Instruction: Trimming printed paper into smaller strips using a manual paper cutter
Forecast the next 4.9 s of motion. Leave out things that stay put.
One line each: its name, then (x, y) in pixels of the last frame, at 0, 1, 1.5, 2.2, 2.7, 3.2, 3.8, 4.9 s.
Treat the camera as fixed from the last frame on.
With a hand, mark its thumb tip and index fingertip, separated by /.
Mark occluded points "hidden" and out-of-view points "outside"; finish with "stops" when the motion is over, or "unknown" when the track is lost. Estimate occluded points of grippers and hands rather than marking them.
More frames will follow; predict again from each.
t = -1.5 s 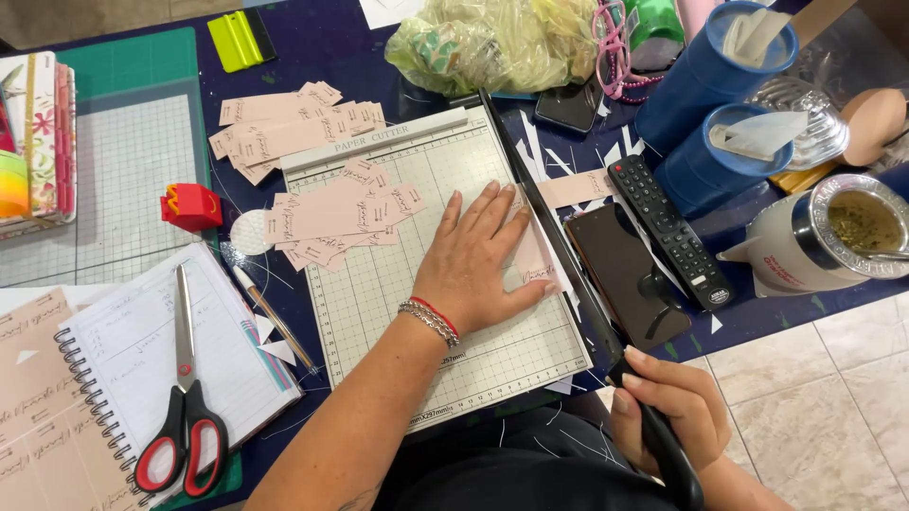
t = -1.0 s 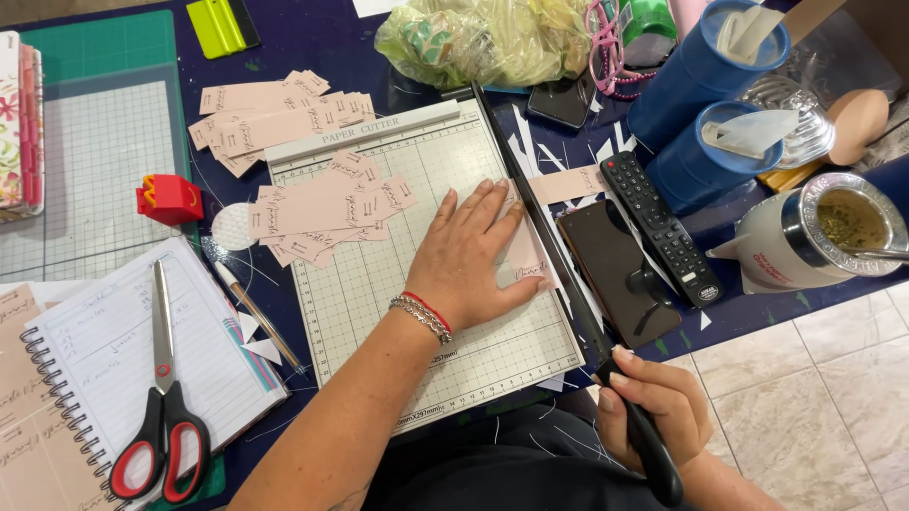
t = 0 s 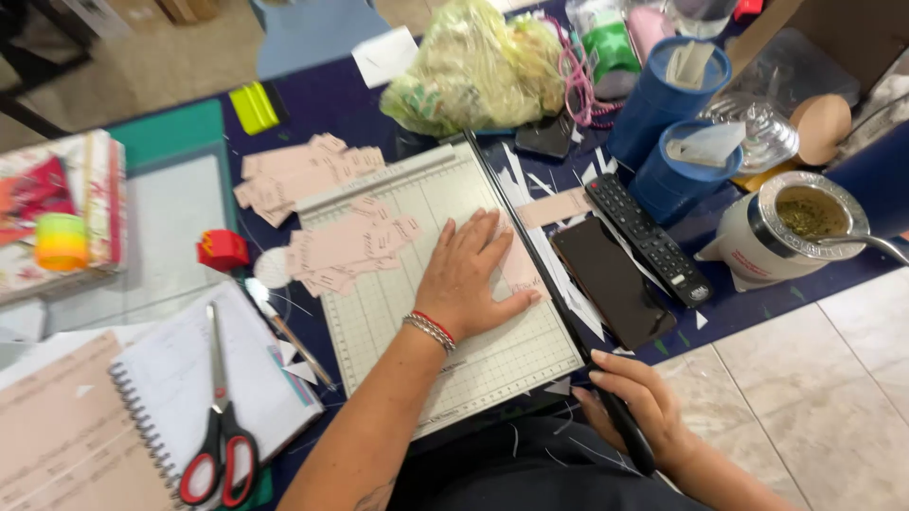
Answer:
pink printed paper strip: (520, 267) (418, 281) hidden hidden hidden hidden hidden hidden
pink printed paper strip: (551, 209) (545, 171) (537, 232) (507, 285) hidden hidden hidden hidden
stack of pink paper strips: (349, 246) (349, 246) (349, 246) (349, 246) (344, 248) (361, 251) (382, 274) (385, 313)
left hand: (537, 299)/(510, 234) (374, 276)/(373, 279) (426, 274)/(428, 249) (486, 274)/(482, 273) (273, 266)/(262, 232) (351, 281)/(327, 241) (365, 292)/(357, 253) (340, 349)/(335, 299)
right hand: (581, 397)/(597, 379) (550, 178)/(552, 164) (522, 242)/(526, 204) (567, 272)/(549, 249) (382, 244)/(360, 224) (377, 285)/(343, 214) (426, 273)/(401, 253) (429, 288)/(414, 279)

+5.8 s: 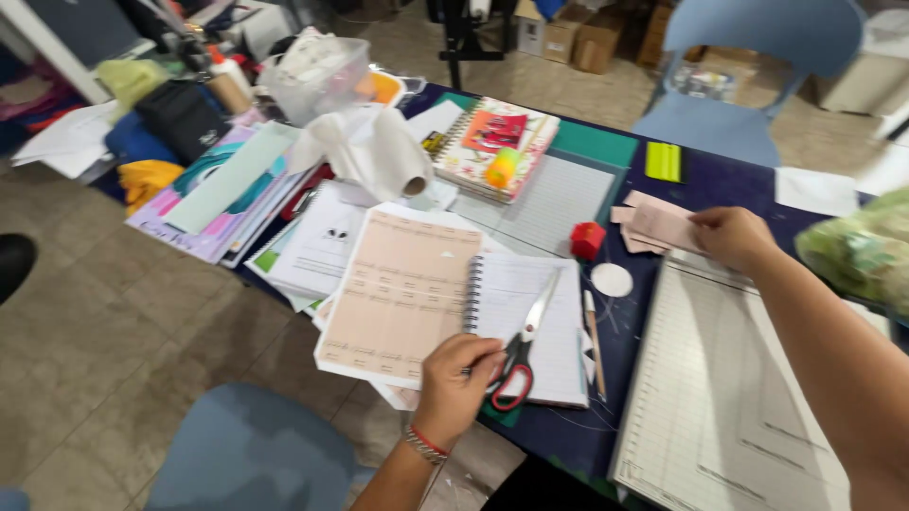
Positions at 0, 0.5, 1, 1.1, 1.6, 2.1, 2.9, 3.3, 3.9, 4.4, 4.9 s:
pink printed sheet with white border: (402, 295) (407, 300) (377, 264) (375, 230) (664, 370) (730, 442) (751, 458) (751, 458) (751, 458) (738, 439) (739, 431)
left hand: (500, 353)/(501, 342) (341, 355)/(321, 350) (287, 344)/(281, 354) (305, 336)/(292, 344) (567, 290)/(568, 285) (640, 330)/(649, 311) outside outside outside/(685, 506) outside/(823, 452) outside/(887, 404)
right hand: (701, 229)/(691, 219) (740, 280)/(744, 260) outside outside outside outside outside outside outside outside outside

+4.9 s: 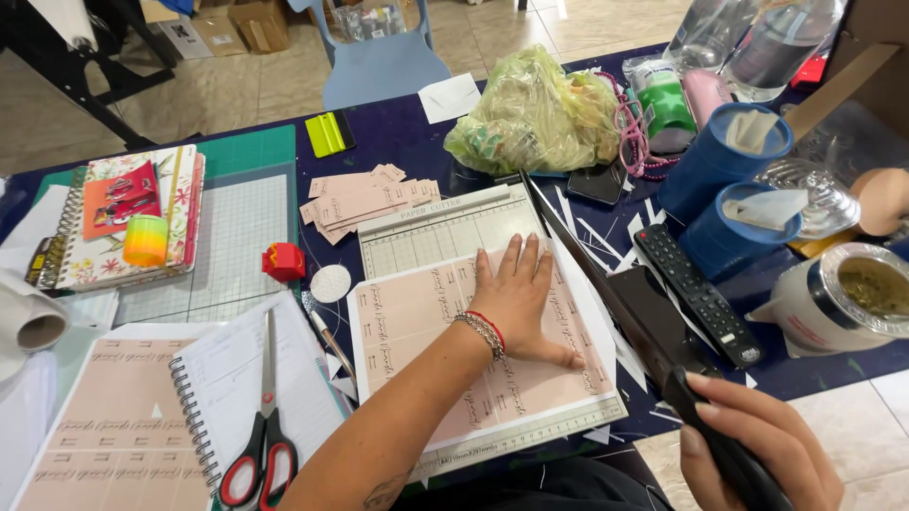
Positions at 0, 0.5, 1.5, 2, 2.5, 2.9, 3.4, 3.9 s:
paper cutter blade arm with black handle: (650, 348) (642, 353) (639, 363) (635, 362) (634, 374) (621, 369) (664, 336) (662, 331)
pink printed sheet with white border: (480, 345) (477, 330) (477, 326) (475, 323) (474, 325) (477, 326) (465, 367) (498, 409)
left hand: (584, 372)/(550, 252) (582, 349)/(546, 237) (580, 349)/(546, 235) (582, 351)/(545, 236) (582, 352)/(545, 236) (581, 349)/(546, 235) (546, 327)/(492, 246) (531, 389)/(516, 316)
right hand: (681, 422)/(700, 411) (687, 427)/(696, 418) (679, 429)/(683, 425) (680, 438)/(686, 432) (667, 460)/(679, 445) (651, 458)/(666, 445) (699, 387)/(725, 383) (701, 384)/(716, 382)

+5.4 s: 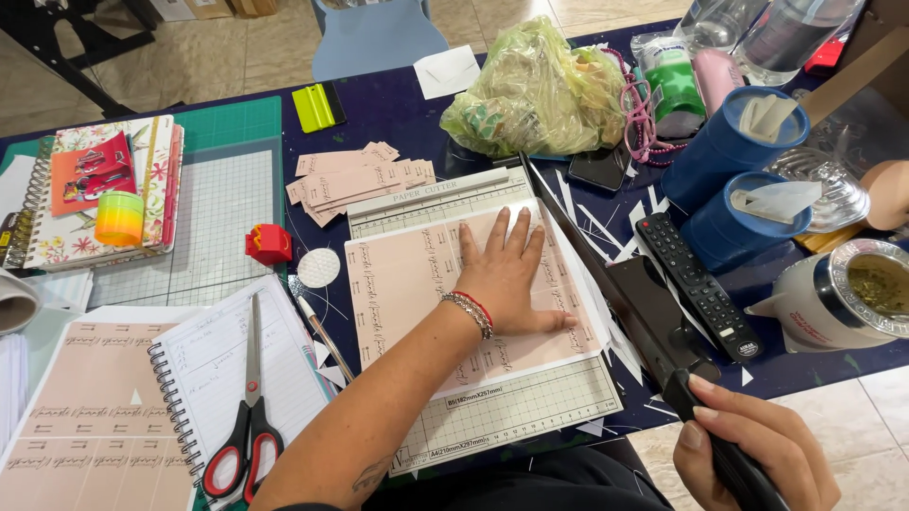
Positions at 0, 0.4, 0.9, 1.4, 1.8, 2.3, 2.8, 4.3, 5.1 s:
paper cutter blade arm with black handle: (646, 343) (647, 345) (646, 344) (649, 343) (650, 350) (650, 349) (609, 358) (681, 328) (676, 323)
pink printed sheet with white border: (476, 301) (476, 298) (475, 298) (473, 296) (472, 300) (470, 300) (470, 300) (501, 312) (499, 308)
left hand: (578, 326)/(542, 227) (579, 322)/(541, 226) (579, 322)/(541, 226) (580, 321)/(541, 226) (581, 324)/(541, 227) (587, 335)/(539, 225) (591, 337)/(542, 228) (581, 310)/(539, 209) (578, 307)/(538, 205)
right hand: (688, 414)/(705, 413) (683, 416)/(699, 418) (687, 414)/(703, 416) (686, 416)/(702, 417) (686, 424)/(704, 421) (686, 428)/(705, 425) (633, 456)/(650, 450) (715, 362)/(730, 368) (707, 374)/(734, 373)

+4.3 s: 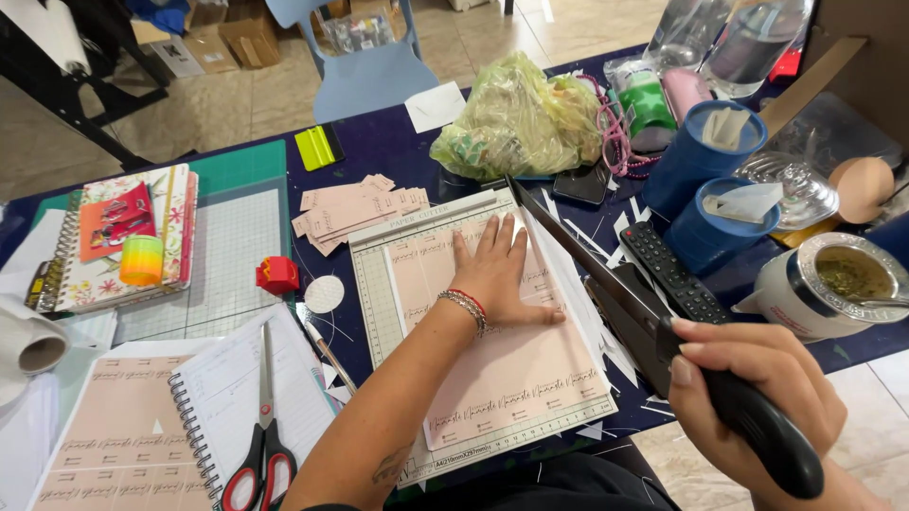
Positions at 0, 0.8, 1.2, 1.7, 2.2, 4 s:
paper cutter blade arm with black handle: (646, 326) (633, 316) (635, 317) (636, 321) (641, 324) (632, 315)
pink printed sheet with white border: (494, 326) (492, 323) (492, 322) (490, 320) (489, 319) (477, 282)
left hand: (567, 319)/(524, 228) (565, 316)/(523, 224) (565, 316)/(522, 223) (566, 316)/(523, 225) (568, 316)/(524, 224) (569, 355)/(544, 268)
right hand: (679, 355)/(692, 359) (674, 367)/(697, 364) (674, 366)/(696, 366) (674, 368)/(699, 370) (678, 364)/(702, 370) (608, 396)/(624, 352)

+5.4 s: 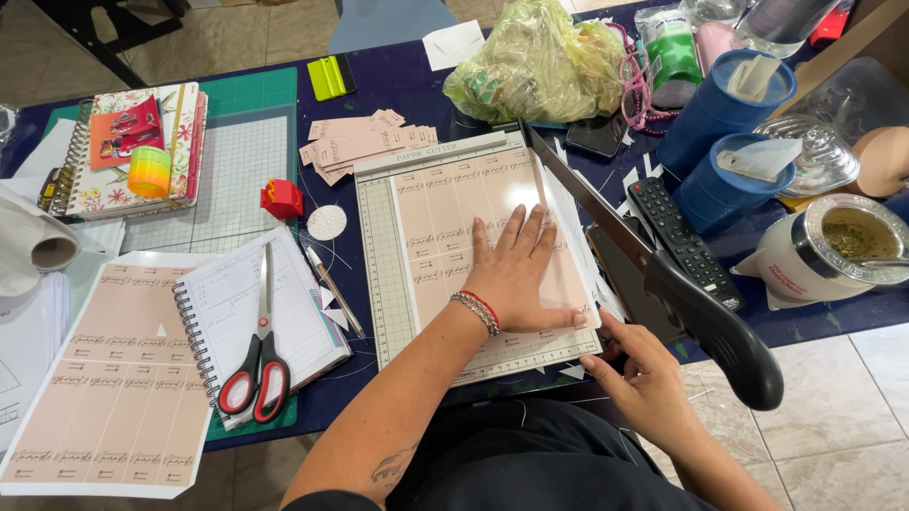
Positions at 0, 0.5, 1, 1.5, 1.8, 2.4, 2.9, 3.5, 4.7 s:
paper cutter blade arm with black handle: (653, 267) (653, 267) (653, 267) (653, 267) (653, 267) (653, 267) (644, 261) (593, 308) (674, 172)
pink printed sheet with white border: (490, 248) (490, 248) (491, 249) (492, 249) (495, 248) (492, 248) (481, 250) (477, 265) (468, 286)
left hand: (588, 322)/(554, 223) (587, 323)/(554, 223) (587, 322)/(554, 222) (585, 323)/(553, 222) (586, 321)/(552, 223) (584, 313)/(554, 223) (581, 318)/(545, 210) (581, 321)/(548, 211) (664, 341)/(654, 282)
right hand: (587, 360)/(599, 312) (587, 362)/(598, 312) (587, 362)/(599, 313) (587, 362)/(598, 313) (587, 361)/(599, 314) (592, 366)/(607, 310) (668, 380)/(724, 320) (619, 426)/(626, 381) (729, 206)/(768, 135)

